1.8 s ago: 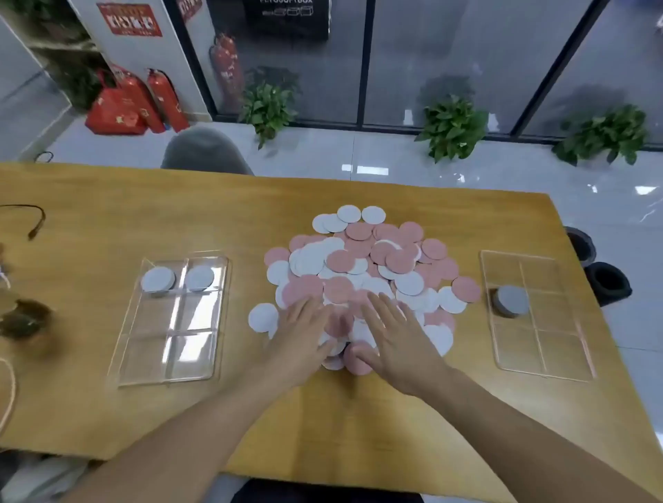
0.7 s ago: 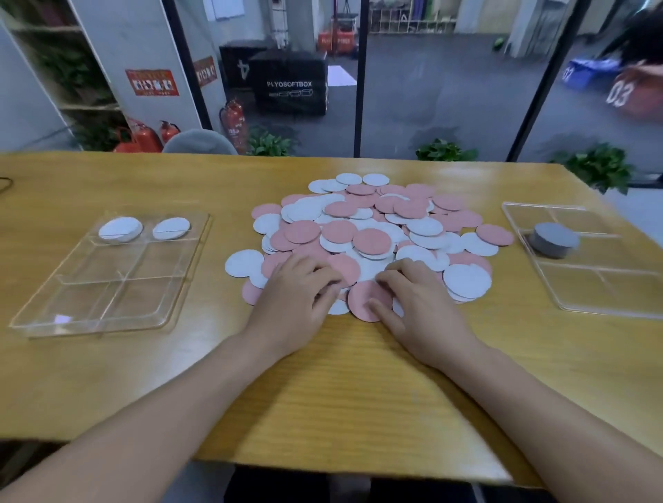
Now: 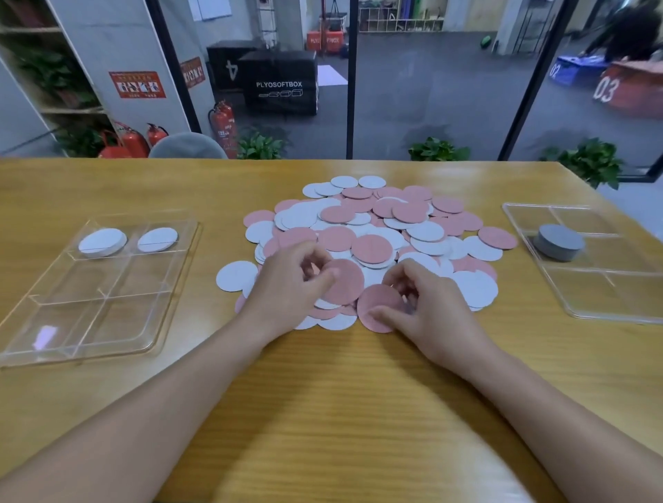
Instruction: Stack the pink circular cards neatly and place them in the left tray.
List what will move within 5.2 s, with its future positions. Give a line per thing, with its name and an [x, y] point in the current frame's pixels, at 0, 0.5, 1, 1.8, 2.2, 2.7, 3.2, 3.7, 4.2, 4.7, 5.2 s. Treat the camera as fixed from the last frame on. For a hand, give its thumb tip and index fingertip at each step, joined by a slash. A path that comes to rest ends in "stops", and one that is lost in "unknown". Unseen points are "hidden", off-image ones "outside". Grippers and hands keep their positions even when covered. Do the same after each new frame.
stack of pink circular cards: [379, 308] [397, 281] [402, 273] [395, 289] [404, 282] [404, 281] [403, 273] [397, 284] [377, 261] [383, 277] [382, 271]
pink circular card: [342, 281] [346, 267] [355, 280] [383, 298] hidden hidden hidden hidden hidden hidden hidden
pink circular card: [371, 249] [371, 249] [371, 249] [371, 249] [371, 252] [361, 270] [381, 288] hidden hidden hidden hidden
pink circular card: [337, 239] [337, 239] [337, 239] [337, 239] [337, 239] [337, 239] [337, 239] [341, 240] [337, 260] [340, 254] [343, 280]
left hand: [333, 273]/[329, 273] [333, 244]/[332, 258] [348, 267]/[349, 251] [365, 268]/[375, 274] [373, 256]/[361, 248] [359, 272]/[358, 241] [360, 265]/[370, 277] [338, 244]/[345, 252] [341, 261]/[335, 243] [326, 239]/[329, 246] [327, 273]/[329, 254]
right hand: [376, 313]/[389, 292] [409, 268]/[401, 273] [419, 264]/[415, 271] [399, 290]/[398, 296] [405, 280]/[404, 286] [405, 280]/[411, 290] [408, 272]/[404, 272] [398, 284]/[401, 290] [380, 261]/[383, 268] [382, 273]/[374, 269] [385, 269]/[391, 270]

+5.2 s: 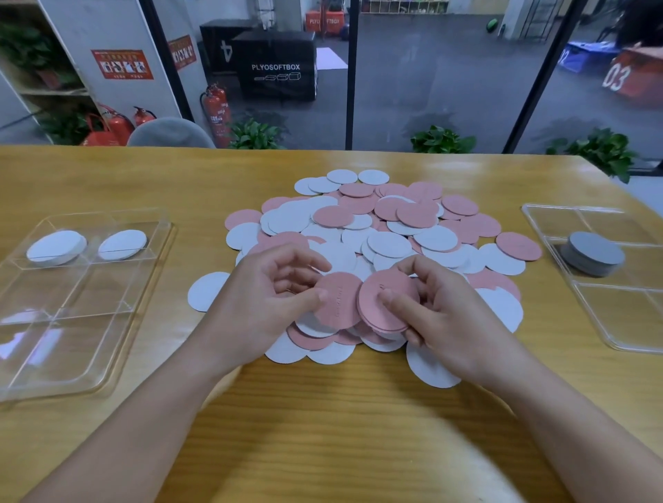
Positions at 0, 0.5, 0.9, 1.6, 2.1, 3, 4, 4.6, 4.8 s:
stack of pink circular cards: [387, 301] [367, 314] [347, 285] [362, 300] [377, 279] [360, 309] [365, 297] [356, 312] [354, 314]
pink circular card: hidden [289, 251] [301, 260] [298, 266] [325, 278] hidden hidden hidden hidden
pink circular card: hidden hidden hidden hidden hidden [287, 267] [315, 299] hidden hidden
left hand: [318, 296]/[321, 273] [284, 255]/[296, 245] [305, 270]/[302, 263] [293, 267]/[299, 240] [312, 275]/[315, 258] [283, 272]/[277, 259] [303, 290]/[299, 274] [295, 299]/[304, 287] [304, 304]/[310, 287]
right hand: [390, 292]/[397, 293] [368, 308]/[379, 317] [355, 277]/[362, 290] [364, 293]/[370, 297] [384, 270]/[389, 281] [364, 300]/[374, 318] [371, 287]/[387, 309] [359, 303]/[369, 319] [358, 305]/[369, 321]

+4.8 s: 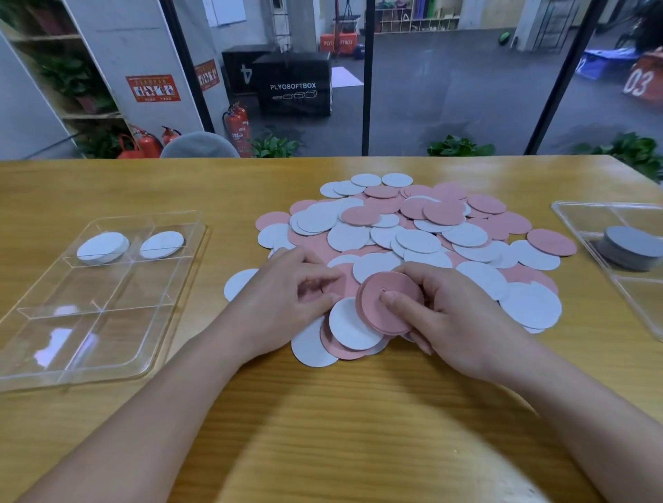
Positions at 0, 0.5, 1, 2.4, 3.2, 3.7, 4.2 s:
stack of pink circular cards: [390, 303] [392, 301] [400, 289] [393, 298] [390, 293] [388, 302] [386, 303]
pink circular card: hidden hidden hidden [329, 259] [355, 295] hidden hidden
left hand: [337, 295]/[343, 280] [337, 292]/[333, 281] [330, 275]/[330, 260] [310, 255]/[319, 252] [336, 278]/[338, 253] [313, 285]/[317, 265] [321, 297]/[310, 273]
right hand: [393, 294]/[404, 311] [395, 293]/[404, 308] [404, 280]/[420, 302] [396, 288]/[401, 303] [395, 283]/[399, 297] [390, 294]/[397, 308] [390, 295]/[398, 309]

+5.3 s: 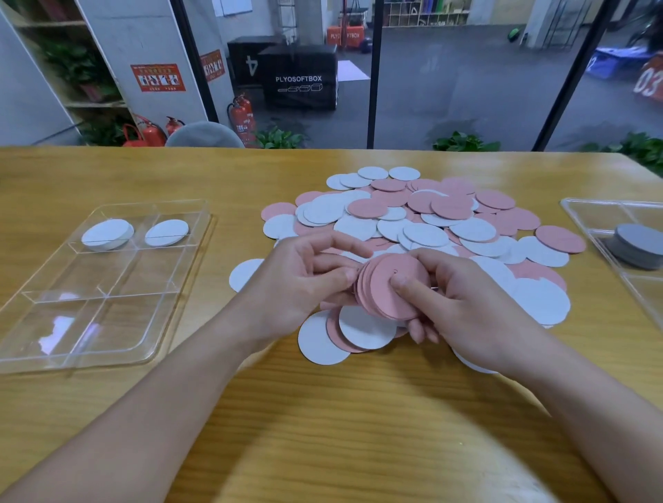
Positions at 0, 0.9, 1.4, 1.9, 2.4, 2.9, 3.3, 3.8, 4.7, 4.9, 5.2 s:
stack of pink circular cards: [394, 286] [396, 289] [389, 295] [400, 352] [412, 419] [410, 427] stops
stack of pink circular cards: hidden hidden hidden hidden hidden [338, 330] [351, 304] [371, 271] [414, 292] [418, 292] [416, 287]
pink circular card: hidden [311, 272] [372, 296] hidden hidden hidden hidden hidden hidden hidden hidden
white circular card: hidden hidden hidden hidden [372, 336] [369, 334] [386, 318] [412, 332] stops
white circular card: hidden hidden hidden hidden hidden hidden [322, 336] [322, 336] [324, 335] [308, 348] [308, 348]
left hand: [347, 277]/[360, 261] [311, 253]/[306, 256] [352, 266]/[359, 284] [382, 370]/[378, 365] [376, 420]/[367, 425] [376, 366]/[355, 315] [369, 346]/[369, 291] [360, 249]/[361, 258] [386, 269]/[395, 255] [352, 281]/[365, 277] [331, 269]/[336, 263]
right hand: [400, 276]/[400, 292] [400, 279]/[406, 299] [394, 286]/[397, 303] [405, 373]/[399, 346] [418, 396]/[424, 391] [399, 341]/[403, 341] [373, 315]/[373, 277] [397, 289]/[394, 274] [422, 289]/[403, 268] [427, 288]/[410, 271] [423, 275]/[422, 266]

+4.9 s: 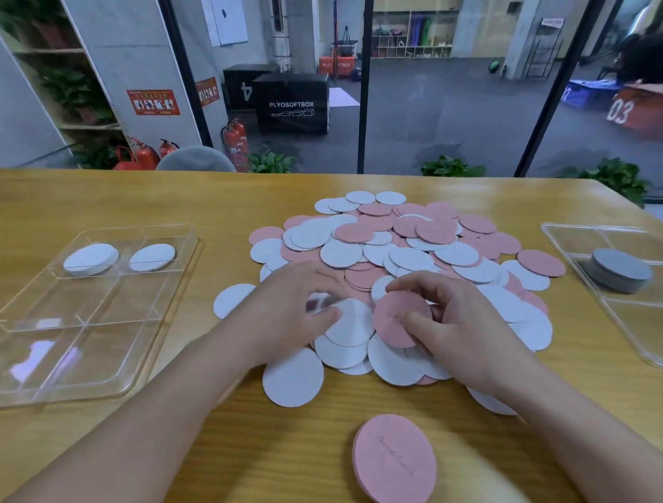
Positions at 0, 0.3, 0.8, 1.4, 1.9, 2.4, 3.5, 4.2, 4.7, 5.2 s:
stack of pink circular cards: [402, 318] [400, 314] [398, 319] [396, 317] [399, 311] [401, 311] [401, 311] [394, 312] [401, 308] [405, 300]
pink circular card: hidden hidden [318, 298] [318, 290] [352, 311] hidden hidden hidden hidden hidden
pink circular card: hidden hidden hidden hidden hidden hidden hidden hidden [335, 295] [349, 294]
left hand: [338, 307]/[351, 303] [317, 295]/[322, 288] [319, 300]/[304, 290] [297, 281]/[315, 275] [339, 304]/[340, 283] [333, 292]/[362, 286] [333, 291]/[337, 300] [345, 290]/[373, 288] [346, 307]/[340, 276] [327, 254]/[328, 278]
right hand: [411, 314]/[394, 298] [407, 302]/[405, 293] [402, 306]/[400, 298] [403, 304]/[394, 296] [402, 301]/[411, 297] [400, 308]/[401, 313] [402, 306]/[402, 311] [398, 310]/[399, 320] [403, 303]/[397, 296] [408, 293]/[407, 301]

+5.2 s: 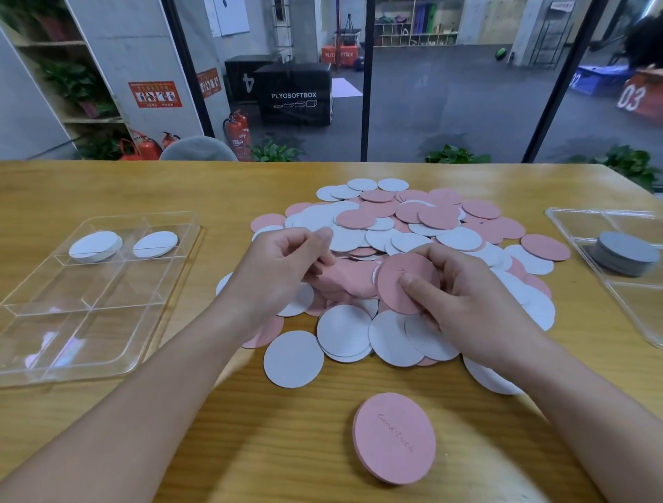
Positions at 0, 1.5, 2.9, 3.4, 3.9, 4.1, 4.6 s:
stack of pink circular cards: [406, 282] [404, 287] [396, 294] [395, 294] [404, 279] [408, 276] [403, 282]
pink circular card: hidden hidden [338, 283] [335, 283] [352, 280] [370, 282] hidden
left hand: [327, 237]/[329, 261] [349, 275]/[350, 270] [344, 292]/[347, 292] [333, 280]/[330, 263] [343, 279]/[340, 248] [349, 280]/[351, 259] [332, 275]/[325, 271]
right hand: [408, 275]/[407, 283] [405, 281]/[403, 287] [399, 288]/[395, 294] [399, 287]/[397, 294] [409, 273]/[410, 285] [415, 267]/[416, 274] [411, 275]/[411, 286]

